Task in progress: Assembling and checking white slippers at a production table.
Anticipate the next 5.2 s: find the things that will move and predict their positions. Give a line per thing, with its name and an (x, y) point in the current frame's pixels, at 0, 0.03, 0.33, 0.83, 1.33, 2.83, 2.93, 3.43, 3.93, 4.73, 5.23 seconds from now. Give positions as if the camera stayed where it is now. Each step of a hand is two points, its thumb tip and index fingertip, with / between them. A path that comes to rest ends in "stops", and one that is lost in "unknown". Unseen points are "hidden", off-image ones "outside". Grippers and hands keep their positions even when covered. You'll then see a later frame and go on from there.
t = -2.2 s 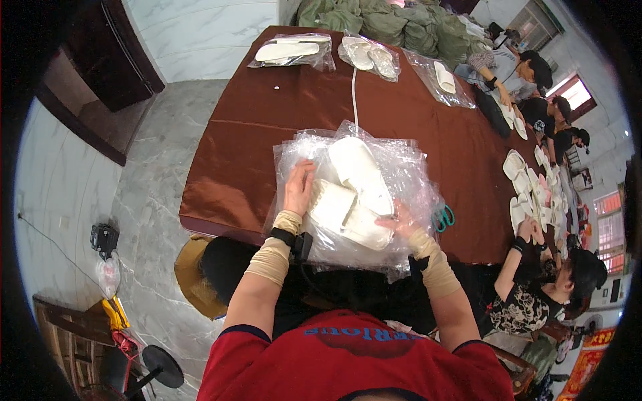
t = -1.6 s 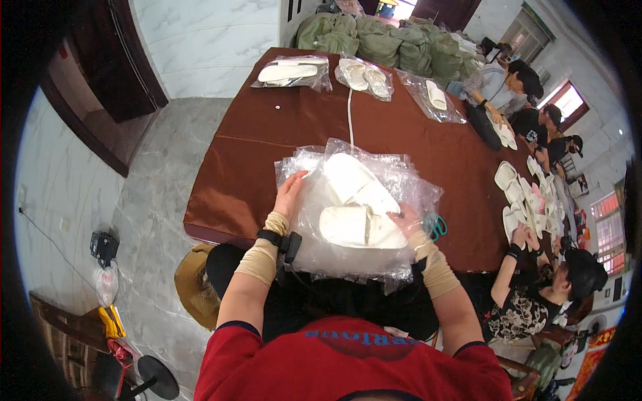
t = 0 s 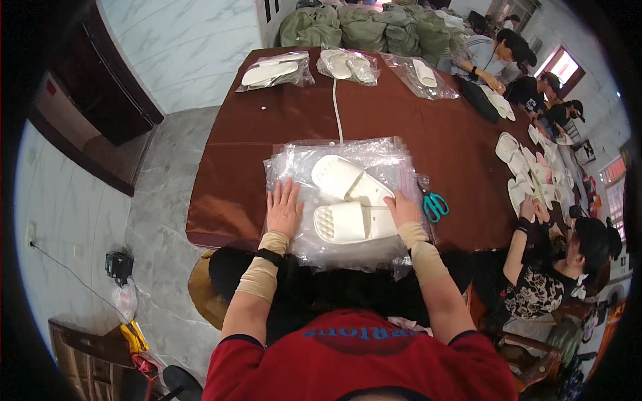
pair of white slippers: (353, 200) (353, 200) (350, 198) (350, 198) (350, 198) (349, 189) (358, 173) (490, 135) stops
pair of white slippers: (348, 66) (348, 66) (348, 66) (348, 66) (348, 66) (348, 66) (348, 66) (348, 66) (348, 66) (352, 102) (354, 201)
teal-handled scissors: (432, 205) (432, 205) (428, 200) (399, 199) (354, 214) (420, 191) stops
clear plastic bag: (349, 67) (349, 67) (349, 67) (349, 67) (349, 67) (349, 67) (349, 67) (349, 67) (346, 62) (355, 85) (361, 203)
left hand: (300, 205)/(295, 184) (299, 205)/(294, 184) (299, 199)/(301, 185) (312, 201)/(310, 199) (304, 198)/(302, 196) (317, 193)/(314, 169) (315, 193)/(310, 167) (321, 193)/(317, 173) (320, 199)/(319, 181) (298, 180)/(300, 171) (302, 176)/(302, 167)
right hand: (390, 196)/(396, 196) (392, 197)/(398, 196) (429, 206)/(432, 192) (396, 209)/(397, 186) (358, 216)/(356, 196) (359, 197)/(357, 189) (372, 181)/(370, 172) (399, 95)/(401, 88) (353, 77)/(358, 61) (412, 13)/(408, 12) (422, 202)/(418, 201)

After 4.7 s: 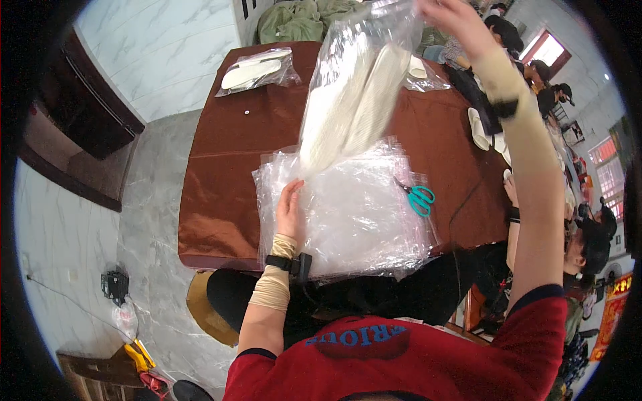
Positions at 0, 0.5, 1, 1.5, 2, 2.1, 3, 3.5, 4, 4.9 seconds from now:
pair of white slippers: (353, 108) (355, 210) (355, 213) (355, 211) (349, 214) (351, 216) (414, 204) (455, 193) (378, 188) (458, 142)
clear plastic bag: (357, 90) (362, 212) (357, 215) (355, 213) (346, 217) (348, 217) (348, 210) (341, 206) (337, 211) (337, 211)
left hand: (296, 194)/(296, 183) (300, 190)/(299, 178) (311, 204)/(308, 191) (308, 202)/(306, 199) (298, 200)/(296, 199) (297, 200)/(296, 198) (294, 200)/(293, 200) (279, 193)/(280, 190) (299, 222)/(294, 200) (293, 222)/(291, 205)
right hand: (425, 12)/(419, 10) (425, 208)/(421, 207) (390, 198)/(392, 189) (394, 196)/(397, 191) (391, 203)/(395, 188) (391, 209)/(391, 192) (443, 223)/(437, 215) (478, 221)/(476, 210) (418, 216)/(413, 204) (427, 200)/(433, 190)

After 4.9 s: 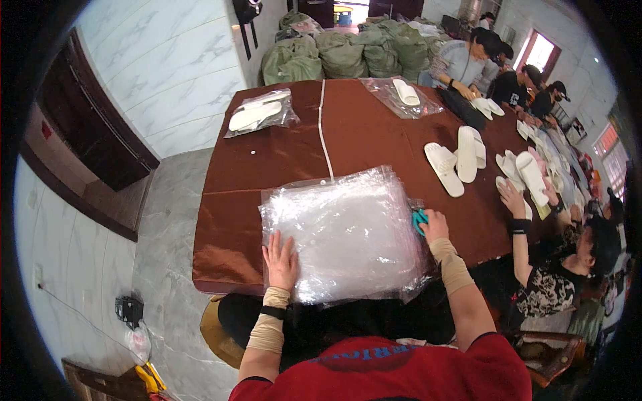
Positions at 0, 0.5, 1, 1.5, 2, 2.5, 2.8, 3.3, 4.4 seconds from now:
pair of white slippers: (256, 113) (256, 113) (256, 113) (251, 122) (302, 203) (328, 238) stops
teal-handled scissors: (419, 220) (375, 229) (375, 225) (375, 227) (377, 224) (376, 228) (417, 229) stops
clear plastic bag: (262, 113) (262, 113) (262, 113) (262, 115) (306, 167) (336, 223) (336, 223) (337, 231) hidden
left hand: (294, 256)/(290, 240) (290, 260)/(286, 245) (242, 154)/(238, 146) (249, 125)/(245, 118) (284, 126)/(288, 120) (294, 242)/(282, 225) stops
right hand: (420, 224)/(425, 213) (381, 238)/(380, 226) (380, 238)/(380, 223) (383, 241)/(383, 224) (380, 234)/(381, 219) (381, 232)/(379, 219) (422, 199)/(419, 198) (392, 208)/(384, 210) (355, 229)/(360, 226)

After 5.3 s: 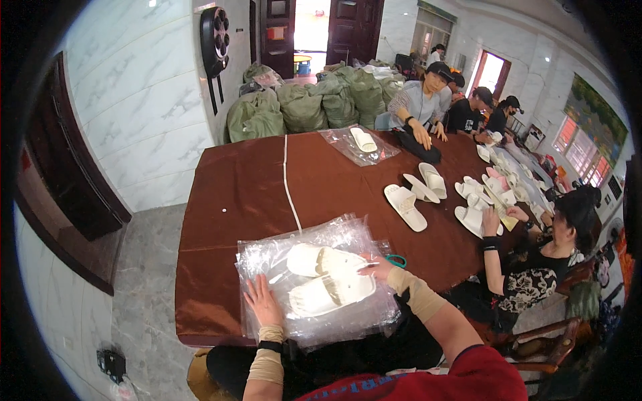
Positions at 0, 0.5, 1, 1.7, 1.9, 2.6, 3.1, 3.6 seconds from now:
pair of white slippers: (331, 278) (402, 205) (361, 256) (414, 218) stops
teal-handled scissors: (394, 261) (394, 261) (394, 261) (394, 261) (394, 261) (394, 261) (377, 263) (354, 265)
left hand: (268, 292)/(260, 276) (270, 294)/(263, 276) (267, 292)/(261, 275) (261, 286)/(251, 272) (254, 286)/(250, 272) (246, 299)/(230, 289) (250, 304)/(249, 289) (257, 307)/(253, 290)
right hand: (359, 270)/(355, 261) (432, 222)/(436, 209) (392, 250)/(391, 243) (443, 311)/(439, 305) (417, 324)/(417, 313) (381, 293)/(380, 281) (384, 266)/(388, 256) (372, 263)/(373, 254)

